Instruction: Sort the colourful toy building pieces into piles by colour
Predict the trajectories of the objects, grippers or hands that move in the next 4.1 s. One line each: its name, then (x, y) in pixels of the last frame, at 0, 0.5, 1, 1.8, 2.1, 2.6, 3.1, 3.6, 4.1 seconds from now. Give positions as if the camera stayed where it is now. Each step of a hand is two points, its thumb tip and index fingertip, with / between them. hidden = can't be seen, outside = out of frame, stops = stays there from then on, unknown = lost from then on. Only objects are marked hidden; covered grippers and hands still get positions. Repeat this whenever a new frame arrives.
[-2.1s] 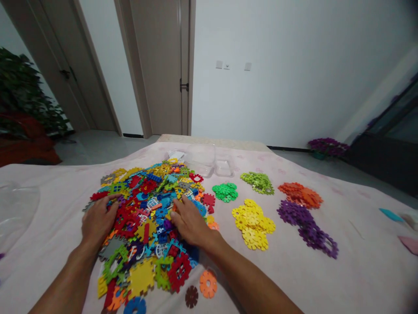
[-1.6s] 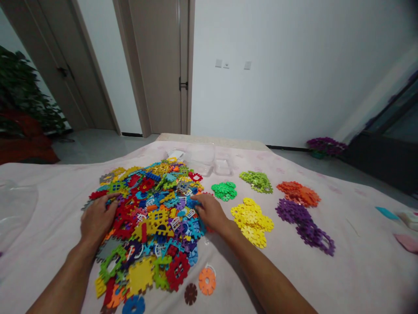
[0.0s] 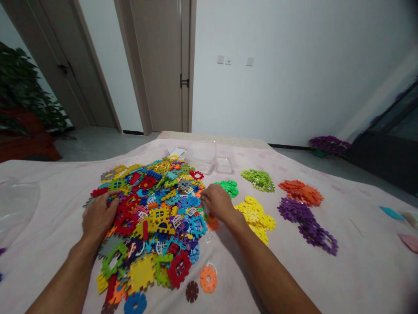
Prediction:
green snowflake disc: (204, 203) (203, 204) (202, 200) (226, 198) (226, 198) (226, 198) hidden hidden hidden
right hand: (206, 196)/(204, 199) (203, 209)/(201, 205) (209, 198)/(207, 200) (188, 207)/(177, 199) (198, 194)/(191, 191) (192, 194)/(192, 191) (217, 182)/(215, 178) (191, 189)/(192, 196) (183, 202)/(183, 209)

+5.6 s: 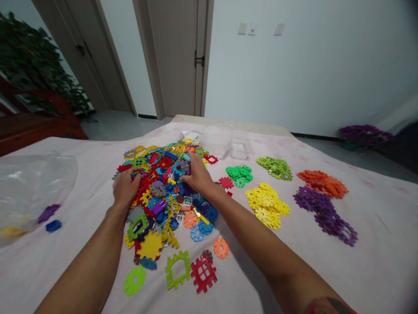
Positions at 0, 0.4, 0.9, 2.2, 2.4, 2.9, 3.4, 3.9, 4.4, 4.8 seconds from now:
green snowflake disc: hidden hidden hidden (197, 201) (198, 200) (201, 201) (234, 174) hidden hidden hidden
right hand: (180, 178)/(185, 152) (196, 224)/(197, 188) (198, 182)/(197, 171) (206, 207)/(196, 207) (202, 204)/(200, 199) (203, 204)/(205, 199) (236, 173)/(235, 172) (202, 196)/(191, 190) (178, 213)/(172, 196) (188, 206)/(188, 205)

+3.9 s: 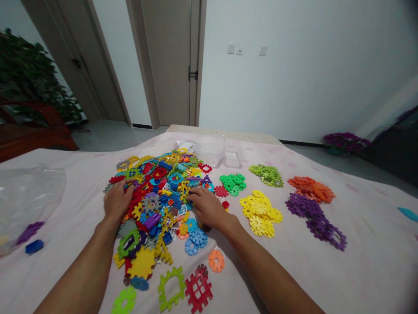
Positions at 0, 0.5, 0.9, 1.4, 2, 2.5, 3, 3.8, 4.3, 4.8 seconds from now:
green snowflake disc: hidden hidden hidden hidden hidden hidden hidden (171, 195) (224, 179) hidden
heap of mixed colourful toy pieces: (157, 204) (158, 204) (157, 205) (159, 206) (159, 206) (159, 205) (159, 205) (159, 207) (159, 207) (160, 215)
right hand: (196, 207)/(186, 201) (171, 226)/(165, 208) (182, 218)/(183, 217) (183, 207)/(178, 198) (175, 205)/(174, 189) (178, 197)/(178, 195) (172, 205)/(179, 196) (175, 198)/(177, 197) (226, 179)/(226, 177) (216, 279)/(212, 216)

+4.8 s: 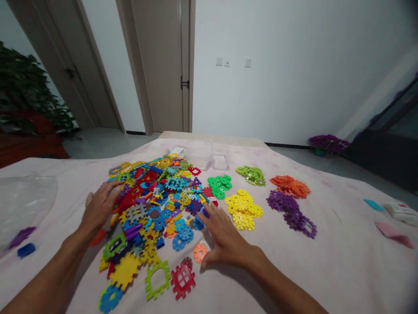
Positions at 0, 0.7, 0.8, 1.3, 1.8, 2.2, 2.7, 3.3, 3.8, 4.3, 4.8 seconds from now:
heap of mixed colourful toy pieces: (150, 215) (145, 202) (146, 202) (146, 201) (146, 202) (145, 205) (147, 209) stops
right hand: (199, 269)/(198, 213) (161, 225)/(162, 205) (168, 214)/(165, 202) (194, 198)/(191, 189) (195, 194)/(191, 196) (180, 197)/(176, 191) (191, 189)/(187, 193) (196, 185)/(191, 189) stops

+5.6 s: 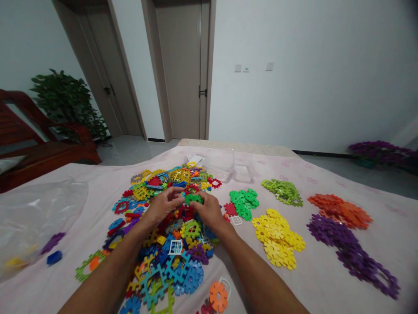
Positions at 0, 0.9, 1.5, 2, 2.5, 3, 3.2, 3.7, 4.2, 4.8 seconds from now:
green snowflake disc: hidden hidden hidden hidden (164, 202) (218, 188) (233, 195) hidden hidden hidden
left hand: (182, 195)/(181, 193) (179, 206)/(183, 206) (132, 199)/(135, 194) stops
right hand: (194, 201)/(192, 200) (198, 204)/(191, 199) (184, 204)/(177, 204) (153, 218)/(150, 213) (167, 204)/(167, 201) (222, 189)/(222, 194) (241, 192)/(241, 195) (164, 197)/(165, 197) unknown

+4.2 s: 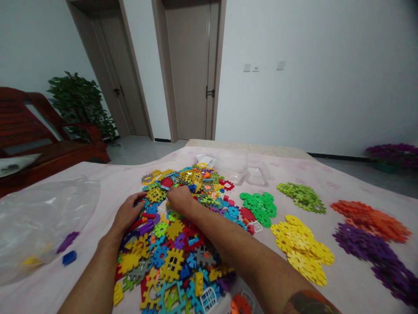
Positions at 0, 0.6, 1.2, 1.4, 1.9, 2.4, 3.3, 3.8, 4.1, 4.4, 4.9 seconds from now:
green snowflake disc: hidden hidden (169, 206) (169, 206) (166, 204) (224, 210) hidden hidden hidden hidden hidden
white window piece: (164, 208) (164, 207) (215, 186) (211, 194) (201, 217) stops
left hand: (145, 200)/(146, 194) (145, 201)/(146, 195) (145, 200)/(146, 195) (146, 197)/(147, 193) (171, 206)/(167, 203) unknown

